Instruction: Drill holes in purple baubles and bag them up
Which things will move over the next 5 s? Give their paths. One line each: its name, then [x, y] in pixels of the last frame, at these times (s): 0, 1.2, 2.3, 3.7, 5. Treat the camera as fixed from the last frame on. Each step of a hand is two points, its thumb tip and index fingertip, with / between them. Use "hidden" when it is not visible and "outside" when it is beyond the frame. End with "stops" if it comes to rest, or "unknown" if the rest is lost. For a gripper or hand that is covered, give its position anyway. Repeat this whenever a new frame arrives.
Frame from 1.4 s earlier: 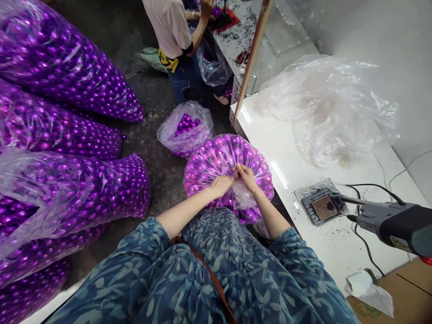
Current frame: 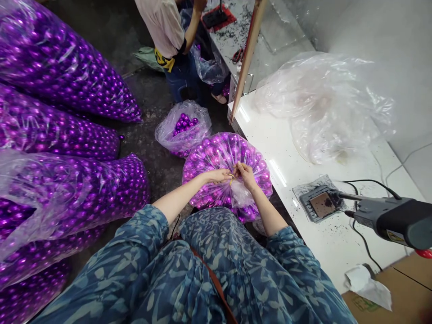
yellow tie strip: [235, 172] [232, 173] [233, 177] [231, 178] [227, 182]
left hand: [234, 179]/[232, 180] [235, 180]/[227, 179] [230, 179]/[231, 179] [228, 180]/[227, 183] [225, 178]/[222, 184]
right hand: [238, 161]/[233, 168] [238, 164]/[232, 169] [243, 166]/[236, 172] [229, 177]/[232, 180] [241, 160]/[245, 168]

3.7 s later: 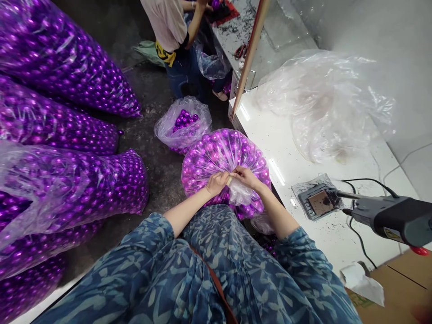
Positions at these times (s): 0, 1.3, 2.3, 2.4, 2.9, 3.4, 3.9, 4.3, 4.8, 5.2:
yellow tie strip: [231, 175] [227, 178] [221, 162] [216, 165] [217, 173] [218, 173] [215, 175] [217, 180] [229, 178] [230, 178]
right hand: [229, 173]/[232, 176] [241, 157]/[245, 164] [213, 155]/[220, 163] [211, 159]/[215, 166] [228, 178]/[225, 178] [232, 177]/[232, 182] [241, 188]/[240, 192] [238, 181]/[240, 186] [233, 179]/[229, 179] [233, 179]/[231, 180]

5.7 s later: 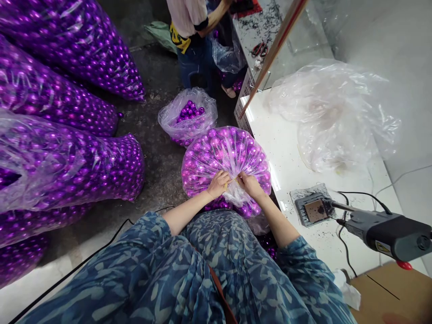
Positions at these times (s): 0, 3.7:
large clear bag of purple baubles: [226, 170] [88, 235]
yellow tie strip: [234, 179] [110, 269]
left hand: [231, 180]/[229, 184] [102, 254]/[99, 263]
right hand: [238, 178]/[238, 178] [97, 236]/[107, 227]

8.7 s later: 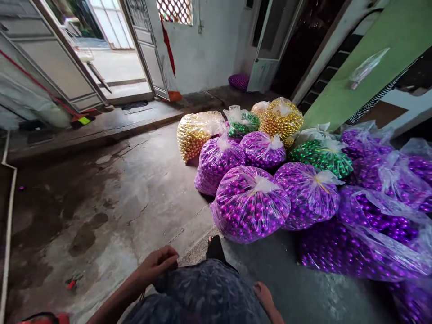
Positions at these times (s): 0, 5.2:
left hand: [181, 255]/[177, 263] [213, 64]/[213, 65]

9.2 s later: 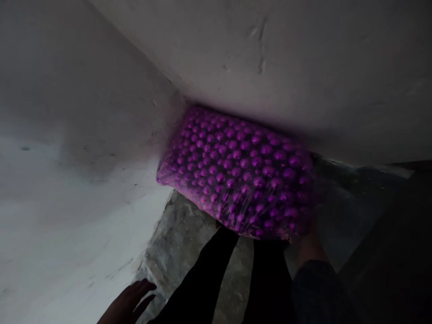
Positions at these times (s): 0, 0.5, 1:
left hand: [147, 298]/[155, 290] outside outside

